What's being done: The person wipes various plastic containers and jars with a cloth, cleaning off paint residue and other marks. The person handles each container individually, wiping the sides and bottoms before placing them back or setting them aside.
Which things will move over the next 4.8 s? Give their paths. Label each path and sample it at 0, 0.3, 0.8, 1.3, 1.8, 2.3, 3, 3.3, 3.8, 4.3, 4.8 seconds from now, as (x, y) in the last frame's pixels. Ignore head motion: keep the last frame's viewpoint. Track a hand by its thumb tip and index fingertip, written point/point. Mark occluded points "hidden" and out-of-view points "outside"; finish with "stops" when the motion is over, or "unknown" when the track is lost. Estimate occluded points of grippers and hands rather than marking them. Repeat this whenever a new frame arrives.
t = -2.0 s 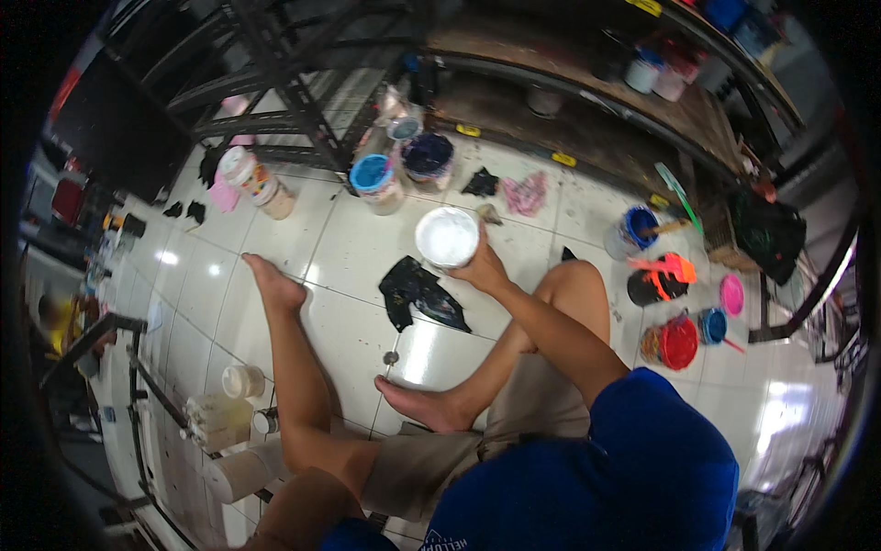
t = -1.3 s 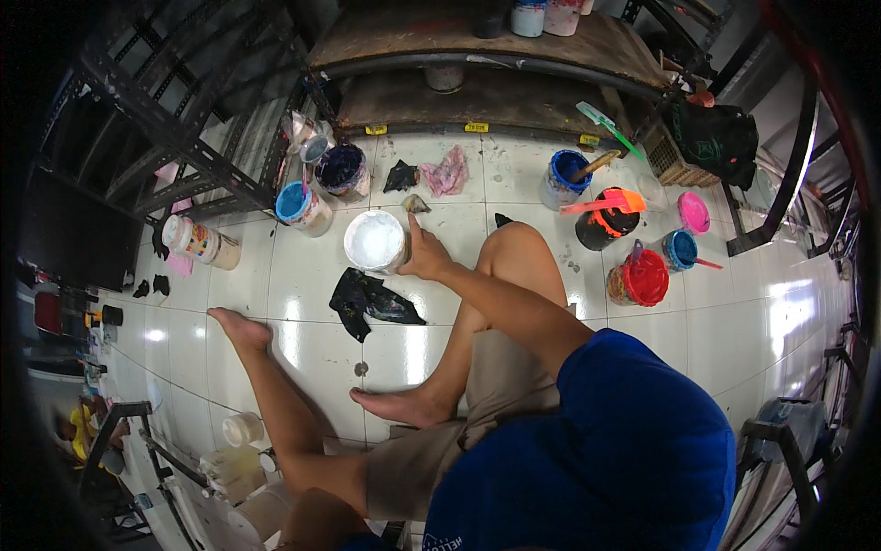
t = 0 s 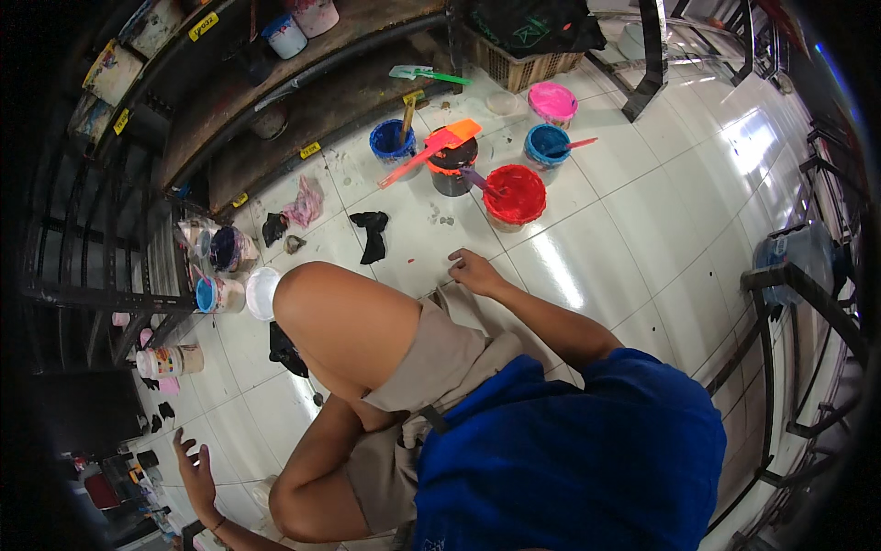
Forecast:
red paint bucket: (513, 197) (513, 197) (513, 199) (526, 200) (563, 198) stops
left hand: (199, 449)/(177, 429) (230, 432)/(221, 421) (264, 435)/(262, 432) (264, 437)/(264, 435) (264, 443)/(264, 441) (266, 442)/(265, 439) (298, 383)/(291, 382) (290, 371)/(283, 367) (274, 375)/(281, 368) stops
right hand: (451, 274)/(451, 261) (448, 268)/(451, 251) (470, 229)/(497, 202) (480, 226)/(514, 203) (509, 250)/(520, 228) (541, 233)/(561, 226) (291, 348)/(286, 343) (290, 353)/(285, 348) (276, 372)/(272, 367) (281, 376)/(279, 381) (287, 370)/(275, 360)

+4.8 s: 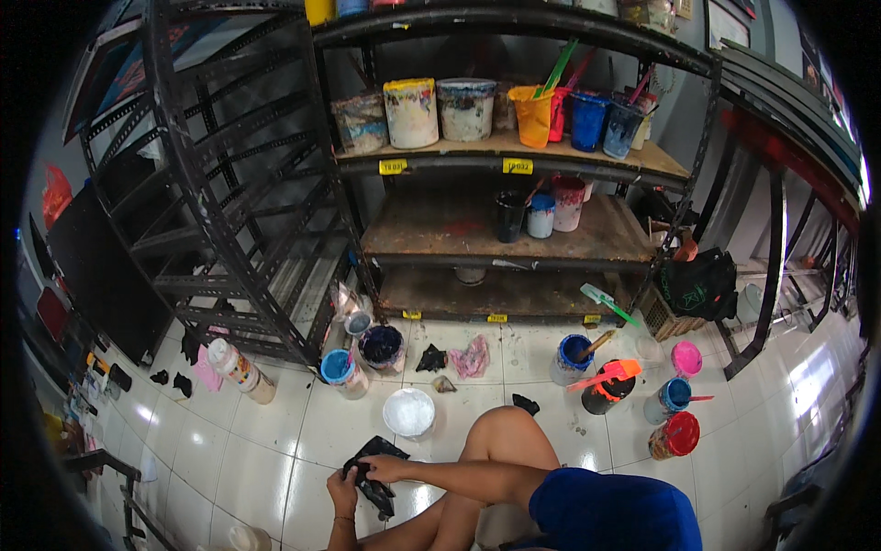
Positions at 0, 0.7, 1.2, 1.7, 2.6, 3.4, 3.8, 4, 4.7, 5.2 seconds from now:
right hand: (364, 475)/(354, 459) (374, 474)/(374, 469) (366, 476)/(357, 473) (369, 468)/(367, 460) (379, 466)/(377, 441) (384, 462)/(384, 435) (378, 462)/(381, 444) (379, 465)/(381, 447) stops

